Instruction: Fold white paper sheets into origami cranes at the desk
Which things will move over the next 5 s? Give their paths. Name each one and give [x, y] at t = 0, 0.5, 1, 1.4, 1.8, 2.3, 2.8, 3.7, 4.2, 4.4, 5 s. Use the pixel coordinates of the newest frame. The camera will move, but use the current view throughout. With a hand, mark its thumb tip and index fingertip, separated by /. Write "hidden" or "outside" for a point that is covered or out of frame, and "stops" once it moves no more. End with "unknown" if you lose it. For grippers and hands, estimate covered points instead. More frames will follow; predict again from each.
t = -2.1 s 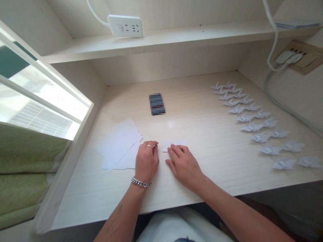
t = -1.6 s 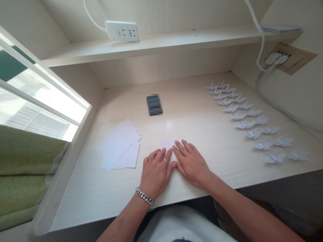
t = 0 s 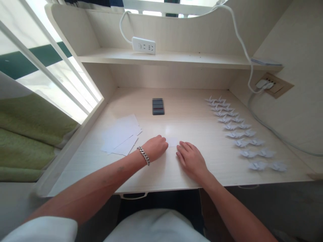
folded white paper sheet: [172, 142] [169, 141] [161, 141] [164, 144] [172, 138] [165, 137] [159, 141] [157, 144] stops
left hand: [164, 148]/[162, 153] [165, 141]/[166, 143] [158, 135]/[159, 137] [162, 138]/[162, 140] [156, 137]/[156, 139] [161, 135]/[158, 136] [162, 134]/[160, 134] [161, 137]/[161, 136] [161, 137]/[161, 136] [161, 136]/[161, 137] [161, 139]/[163, 138]
right hand: [178, 153]/[176, 147] [173, 143]/[170, 144] [166, 136]/[165, 139] [166, 137]/[166, 139] [175, 132]/[176, 134] [172, 126]/[169, 131] [165, 135]/[168, 134] [167, 137]/[163, 133] [166, 137]/[163, 133] [166, 137]/[163, 133] [163, 136]/[161, 136]

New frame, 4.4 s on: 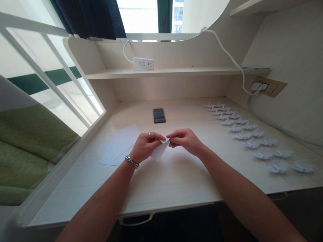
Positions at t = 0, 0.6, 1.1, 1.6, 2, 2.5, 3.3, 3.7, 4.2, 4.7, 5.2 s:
left hand: [165, 140]/[165, 141] [165, 143]/[167, 142] [165, 143]/[166, 141] [165, 143]/[166, 142] [163, 141]/[165, 136] [166, 141]/[165, 141] [159, 133]/[159, 132] [165, 140]/[164, 137] [165, 139]/[163, 137] [163, 139]/[163, 135] [166, 140]/[163, 136]

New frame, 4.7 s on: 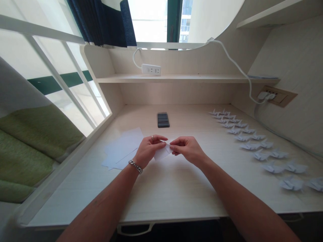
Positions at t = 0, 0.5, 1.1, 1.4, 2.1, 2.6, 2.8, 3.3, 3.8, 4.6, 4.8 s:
left hand: [168, 144]/[167, 140] [171, 146]/[168, 141] [170, 146]/[168, 143] [168, 144]/[166, 142] [170, 147]/[167, 147] [169, 148]/[167, 148] [169, 148]/[167, 149] [169, 149]/[168, 151] [169, 147]/[167, 151] [168, 145]/[167, 150] [169, 145]/[167, 148]
right hand: [169, 147]/[170, 146] [169, 147]/[170, 146] [169, 146]/[170, 146] [168, 147]/[169, 146] [170, 149]/[169, 146] [169, 148]/[169, 146] [173, 147]/[170, 145] [169, 149]/[169, 151] stops

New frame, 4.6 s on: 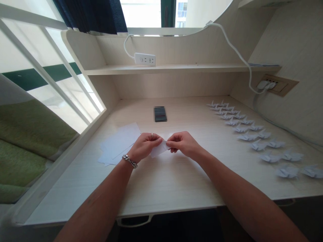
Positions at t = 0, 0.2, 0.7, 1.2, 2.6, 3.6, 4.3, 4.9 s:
folded white paper sheet: [160, 148] [160, 147] [161, 143] [161, 146] [159, 141] [160, 145] [154, 139] [161, 157]
left hand: [164, 139]/[164, 144] [165, 139]/[163, 142] [168, 146]/[164, 142] [165, 139]/[163, 143] [160, 134]/[158, 137] [163, 138]/[162, 142] [156, 132]/[153, 135] [165, 145]/[166, 149]
right hand: [166, 144]/[167, 146] [166, 143]/[167, 145] [166, 139]/[167, 143] [166, 139]/[166, 143] [169, 134]/[170, 141] [166, 144]/[166, 145] [172, 136]/[172, 140] [167, 142]/[168, 146]

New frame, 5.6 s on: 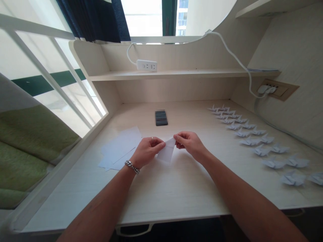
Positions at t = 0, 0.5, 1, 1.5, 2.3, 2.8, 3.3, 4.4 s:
left hand: [167, 144]/[166, 148] [167, 144]/[165, 148] [167, 147]/[169, 140] [166, 147]/[166, 147] [164, 146]/[165, 143] stops
right hand: [172, 137]/[174, 142] [171, 139]/[172, 142] [173, 137]/[174, 141] [172, 138]/[172, 141] [171, 146]/[167, 142] [172, 150]/[166, 141] [173, 145]/[170, 140] [167, 145]/[167, 144]

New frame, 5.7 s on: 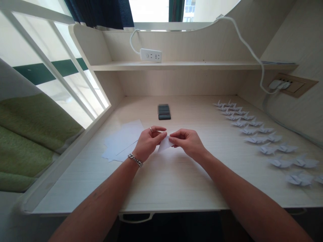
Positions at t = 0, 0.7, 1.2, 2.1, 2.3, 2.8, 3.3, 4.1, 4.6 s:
folded white paper sheet: [166, 143] [166, 139] [166, 135] [166, 135] [165, 136] [166, 136] [167, 138] [167, 138] [166, 136]
left hand: [168, 132]/[166, 131] [172, 140]/[168, 133] [171, 137]/[166, 130] [169, 136]/[165, 130] [171, 137]/[167, 132] [169, 138]/[166, 131] [170, 139]/[167, 132] [168, 137]/[166, 133] [168, 137]/[164, 131]
right hand: [168, 139]/[170, 138] [170, 137]/[171, 136] [170, 137]/[171, 134] [175, 131]/[173, 133] [171, 136]/[170, 136] [175, 132]/[174, 134] [173, 134]/[172, 138] [175, 129]/[174, 138] [172, 139]/[172, 139]

